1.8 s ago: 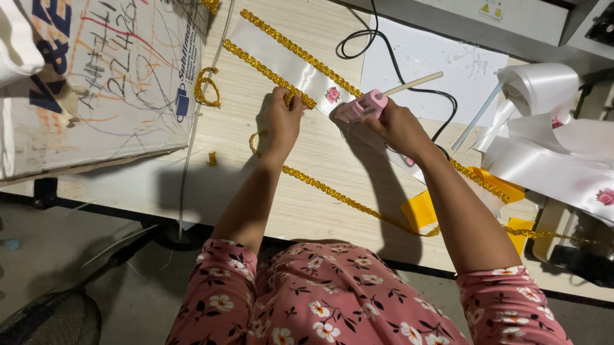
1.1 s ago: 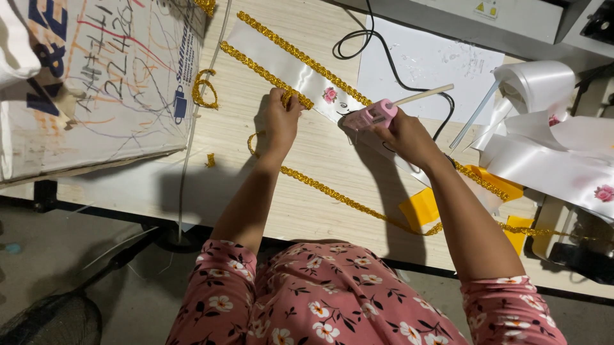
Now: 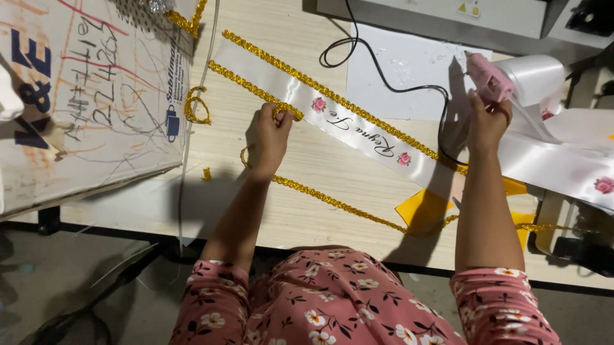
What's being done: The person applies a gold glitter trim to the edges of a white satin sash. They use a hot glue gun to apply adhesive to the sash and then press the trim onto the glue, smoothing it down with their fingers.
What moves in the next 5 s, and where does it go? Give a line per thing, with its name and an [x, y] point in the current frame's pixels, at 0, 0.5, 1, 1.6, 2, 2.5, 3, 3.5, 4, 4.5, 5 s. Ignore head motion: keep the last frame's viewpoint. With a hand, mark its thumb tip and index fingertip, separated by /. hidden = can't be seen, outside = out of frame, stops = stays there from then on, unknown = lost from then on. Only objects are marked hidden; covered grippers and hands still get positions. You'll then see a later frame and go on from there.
long gold glitter trim: [296, 114] [305, 140] [315, 137] [329, 148] [335, 151] [340, 145] [340, 144] [335, 141] [332, 138] stops
left hand: [290, 112]/[277, 108] [315, 143]/[309, 133] [295, 135]/[298, 118] [294, 137]/[299, 119] [292, 137]/[298, 119] [293, 138]/[305, 122] [294, 138]/[305, 122] [293, 140]/[304, 123] [293, 139]/[304, 122] [290, 143]/[304, 122] [285, 137]/[296, 119]
right hand: [477, 95]/[489, 89] [328, 135]/[314, 145] [319, 145]/[318, 150] [341, 154]/[342, 156] [348, 156]/[350, 156] [354, 148]/[357, 150] [352, 148]/[357, 148] [354, 151]/[357, 147] [344, 158]/[343, 145] [346, 159]/[342, 140] [344, 160]/[339, 138]

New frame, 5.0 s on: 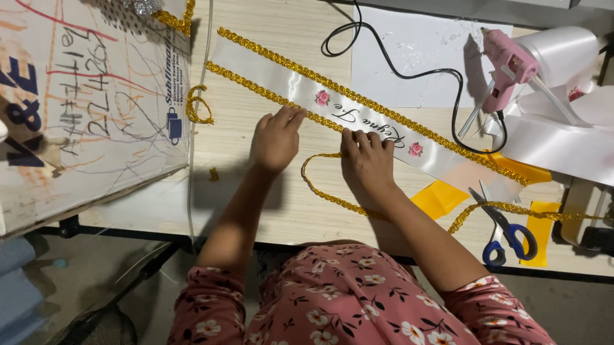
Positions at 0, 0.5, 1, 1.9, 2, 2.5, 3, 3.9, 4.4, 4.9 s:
white satin sash with lettering and roses: [367, 124] [367, 124] [367, 124] [367, 124] [367, 124] [367, 124] [367, 124] [350, 114] [352, 121] [361, 123]
long gold glitter trim: [337, 127] [338, 127] [337, 127] [326, 124] [326, 124] [325, 122] [326, 119] [341, 130] [338, 136] [344, 139]
left hand: [292, 130]/[303, 111] [287, 119]/[292, 103] [287, 122]/[293, 108] [303, 140]/[310, 125] [303, 140]/[310, 126] [270, 115]/[270, 102] [266, 104]/[262, 93] [292, 122]/[283, 103] [273, 110]/[265, 91] [323, 106]/[328, 99]
right hand: [354, 151]/[348, 128] [350, 152]/[350, 129] [351, 150]/[351, 130] [331, 155]/[331, 133] [333, 157]/[332, 134] [332, 149]/[331, 133] [339, 145]/[339, 130] [366, 82]/[359, 73] [404, 93]/[394, 98] [398, 76]/[386, 82]

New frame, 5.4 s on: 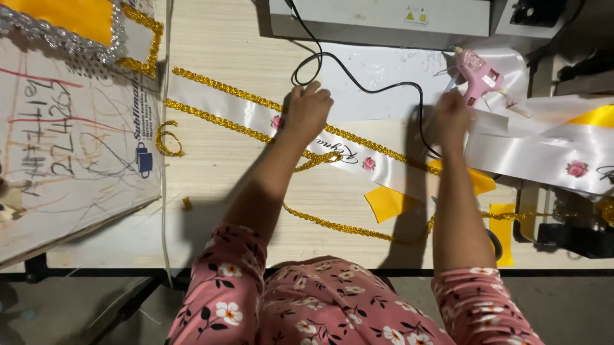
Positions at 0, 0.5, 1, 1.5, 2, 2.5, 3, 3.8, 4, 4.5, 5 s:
pink hot glue gun: [479, 75] [477, 75] [444, 71] [510, 67] [481, 95] [384, 121] [371, 132] [373, 136] [371, 136] [367, 137] [372, 141]
long gold glitter trim: [316, 158] [316, 158] [316, 158] [316, 158] [334, 154] [299, 145] [317, 145] [300, 157] [299, 155] [299, 151] [302, 158]
left hand: [320, 108]/[329, 104] [329, 110]/[332, 96] [324, 107]/[332, 98] [321, 103]/[327, 97] [330, 168]/[327, 146] [258, 152]/[257, 138] [319, 154]/[308, 130] [279, 185]/[275, 184] [268, 177]/[279, 166] [265, 172]/[268, 166] [290, 154]/[273, 148]
right hand: [446, 100]/[446, 98] [465, 99]/[480, 93] [445, 89]/[461, 86] [490, 92]/[499, 82] [459, 114]/[470, 90] [385, 135]/[379, 124] [375, 145]/[370, 133] [376, 148]/[372, 141] [374, 148]/[370, 139] [370, 149]/[368, 145] [377, 153]/[374, 153]

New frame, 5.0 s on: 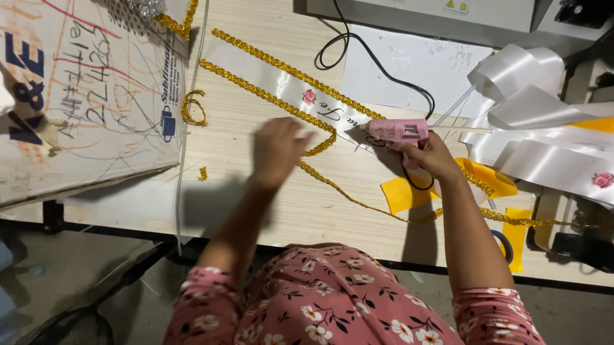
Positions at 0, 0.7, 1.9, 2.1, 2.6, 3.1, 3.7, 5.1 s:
pink hot glue gun: [398, 132] [375, 126] [371, 124] [375, 126] [383, 131] [390, 136] [473, 113] [482, 84]
long gold glitter trim: [326, 142] [329, 128] [329, 126] [330, 126] [330, 126] [328, 126] [329, 128] [349, 154]
left hand: [315, 136]/[299, 129] [326, 129]/[327, 125] [326, 124]/[325, 124] [326, 124]/[325, 124] [326, 126]/[324, 121] [325, 125]/[324, 122] [326, 130]/[324, 126] [343, 166]/[342, 149]
right hand: [400, 146]/[397, 146] [380, 135]/[383, 131] [374, 133]/[383, 131] [378, 135]/[388, 134] [387, 140]/[393, 138] [395, 146]/[401, 141] [467, 123]/[456, 114] [351, 153]/[346, 158]

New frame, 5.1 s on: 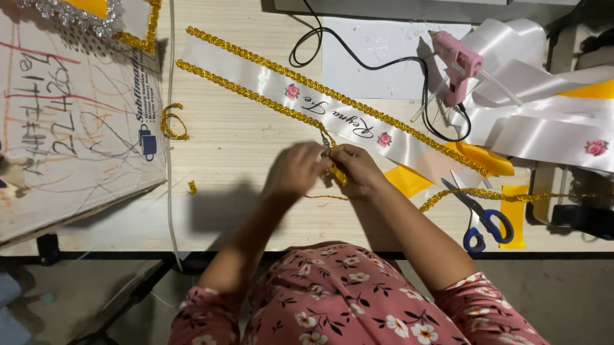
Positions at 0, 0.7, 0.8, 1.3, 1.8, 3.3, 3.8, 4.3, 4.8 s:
long gold glitter trim: [332, 151] [339, 148] [341, 147] [350, 144] [351, 143] [350, 142] [339, 139] stops
left hand: [325, 165]/[323, 148] [308, 144]/[320, 127] [308, 144]/[320, 127] [308, 147]/[320, 127] [307, 149]/[320, 128] [311, 146]/[327, 130] [310, 148]/[325, 131] [317, 149]/[334, 132] [314, 149]/[330, 131]
right hand: [334, 151]/[330, 156] [338, 155]/[345, 150] [342, 157]/[349, 150] [364, 150]/[364, 148] [365, 144]/[369, 149] [383, 151]/[393, 152] [351, 162]/[348, 146] [352, 166]/[349, 150] [350, 167]/[347, 151]

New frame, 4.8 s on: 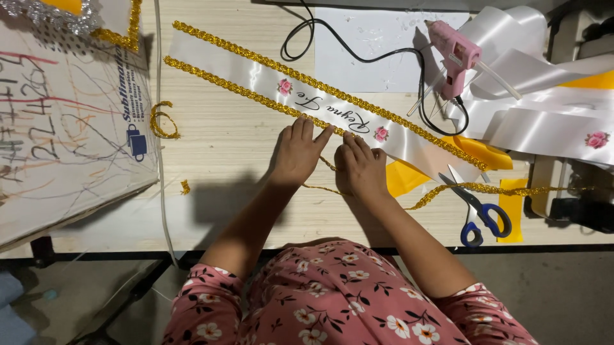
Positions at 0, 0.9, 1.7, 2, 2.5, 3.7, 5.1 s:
white satin sash with lettering and roses: [332, 110] [332, 110] [332, 110] [332, 110] [332, 110] [330, 111] [317, 102]
left hand: [312, 143]/[329, 124] [269, 128]/[271, 110] [262, 116]/[264, 104] [331, 154]/[330, 131] [331, 149]/[335, 128] [329, 153]/[330, 129] [225, 75]/[206, 70]
right hand: [350, 160]/[346, 144] [350, 160]/[341, 143] [349, 160]/[345, 144] [347, 159]/[345, 143] [359, 168]/[356, 152] [348, 160]/[342, 144] [377, 152]/[378, 153]

